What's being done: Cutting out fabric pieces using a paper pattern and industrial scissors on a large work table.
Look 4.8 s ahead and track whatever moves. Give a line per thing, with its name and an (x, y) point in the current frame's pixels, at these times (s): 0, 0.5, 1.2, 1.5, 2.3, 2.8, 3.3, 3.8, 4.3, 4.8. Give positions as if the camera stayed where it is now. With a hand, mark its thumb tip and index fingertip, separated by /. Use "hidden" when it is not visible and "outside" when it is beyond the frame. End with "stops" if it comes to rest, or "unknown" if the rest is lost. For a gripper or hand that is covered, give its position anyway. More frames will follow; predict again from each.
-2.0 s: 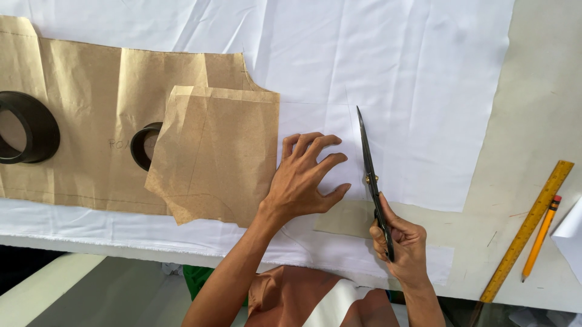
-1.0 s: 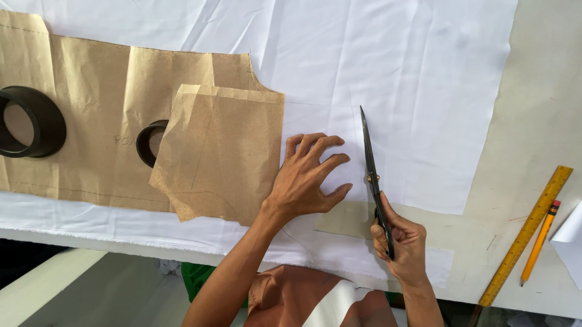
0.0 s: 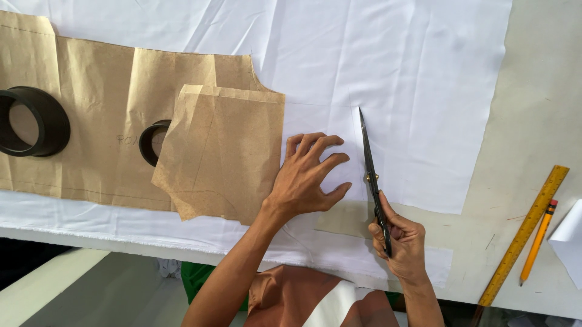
black tailor's scissors: (372, 181) (398, 223) (443, 289) (416, 289) (449, 228) (470, 191) (469, 146) (460, 133) (448, 111) (452, 104)
white fabric sheet: (314, 62) (314, 62) (314, 62) (314, 62) (265, 42) (282, 77) (258, 80) stops
brown paper pattern: (133, 124) (133, 124) (133, 124) (133, 124) (133, 124) (133, 124) (133, 124) (133, 124) (133, 124) (133, 143)
left hand: (349, 181)/(345, 161) (351, 183)/(348, 163) (350, 180)/(355, 163) (356, 285)/(360, 278) (416, 145)/(417, 136) (378, 111)/(376, 99) (255, 111)/(244, 89) (333, 151)/(336, 140) (338, 144)/(333, 131) (268, 106)/(271, 96)
right hand: (372, 228)/(381, 193) (400, 269)/(407, 235) (425, 325)/(447, 299) outside/(421, 302) unknown

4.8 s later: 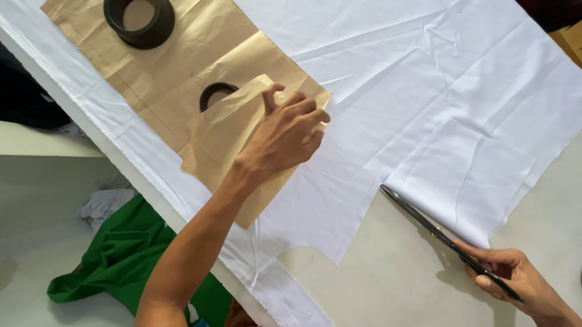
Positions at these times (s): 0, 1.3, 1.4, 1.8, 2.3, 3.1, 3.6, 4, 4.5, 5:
black tailor's scissors: (440, 235) (432, 229) (432, 229) (431, 230) (429, 231) (422, 222) (420, 218) (420, 217) (411, 214) (402, 208)
brown paper pattern: (195, 82) (193, 108) stops
left hand: (317, 130)/(325, 126) (343, 207)/(337, 180) (344, 206)/(337, 181) (342, 208)/(335, 182) (343, 208)/(335, 181) (342, 206)/(334, 180) (341, 206)/(332, 179) stops
right hand: (473, 276)/(452, 243) (470, 271)/(446, 238) (470, 272)/(447, 238) (467, 274)/(445, 239) (465, 276)/(445, 239) (458, 269)/(439, 232) (454, 262)/(437, 227) (453, 262)/(436, 223) (444, 261)/(428, 222) (430, 253)/(416, 216)

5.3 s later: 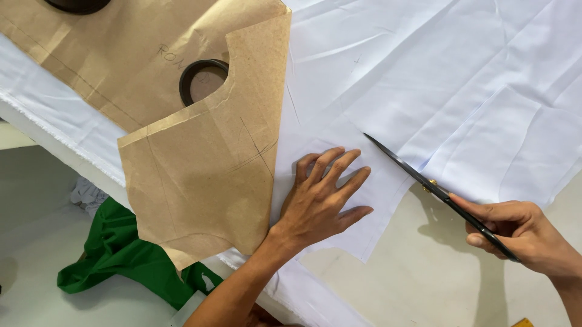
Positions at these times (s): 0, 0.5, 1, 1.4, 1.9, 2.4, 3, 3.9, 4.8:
black tailor's scissors: (434, 190) (430, 189) (422, 186) (418, 187) (406, 190) (400, 190) (389, 195) (388, 191) (367, 199)
left hand: (372, 206)/(366, 174) (371, 206)/(365, 173) (369, 206)/(364, 174) (366, 205)/(364, 174) (363, 205)/(362, 175) (363, 205)/(363, 175) (362, 205)/(362, 179) (325, 140)/(330, 113) (313, 146)/(326, 110)
right hand: (469, 241)/(453, 199) (465, 239)/(449, 196) (454, 237)/(436, 194) (451, 238)/(433, 195) (433, 241)/(422, 200) (420, 245)/(416, 203) (402, 249)/(401, 207) (398, 244)/(396, 204) (362, 254)/(374, 216)

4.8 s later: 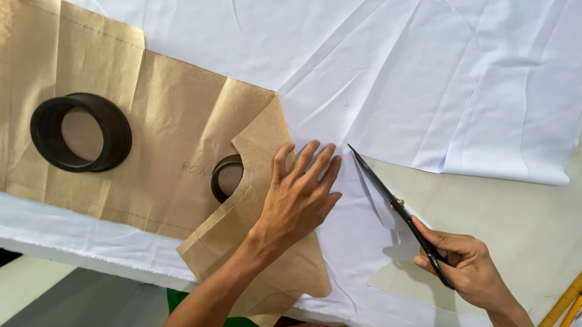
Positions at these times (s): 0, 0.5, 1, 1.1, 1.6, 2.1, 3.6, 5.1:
black tailor's scissors: (399, 208) (389, 214) (383, 213) (382, 214) (370, 213) (361, 216) (344, 206) (343, 195)
left hand: (334, 190)/(333, 161) (334, 189)/(337, 160) (333, 191)/(338, 160) (333, 191)/(338, 161) (335, 191)/(339, 160) (335, 191)/(340, 160) (295, 188)/(334, 161) (298, 185)/(331, 161)
right hand: (416, 261)/(412, 221) (399, 268)/(402, 229) (388, 270)/(394, 230) (388, 270)/(392, 231) (366, 268)/(378, 228) (349, 266)/(367, 229) (326, 255)/(348, 219) (328, 245)/(348, 211)

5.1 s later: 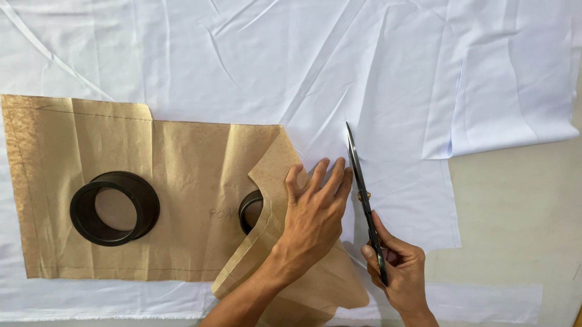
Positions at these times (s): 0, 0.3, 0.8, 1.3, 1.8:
black tailor's scissors: (364, 198) (365, 195) (364, 193) (367, 194) (444, 257)
left hand: (320, 201)/(345, 171) (323, 200)/(345, 171) (325, 201)/(348, 174) (330, 201)/(351, 176) (338, 195)/(348, 188)
right hand: (364, 249)/(373, 212) (365, 245)/(372, 208) (364, 243)/(372, 206) (367, 236)/(371, 201) (434, 305)/(452, 269)

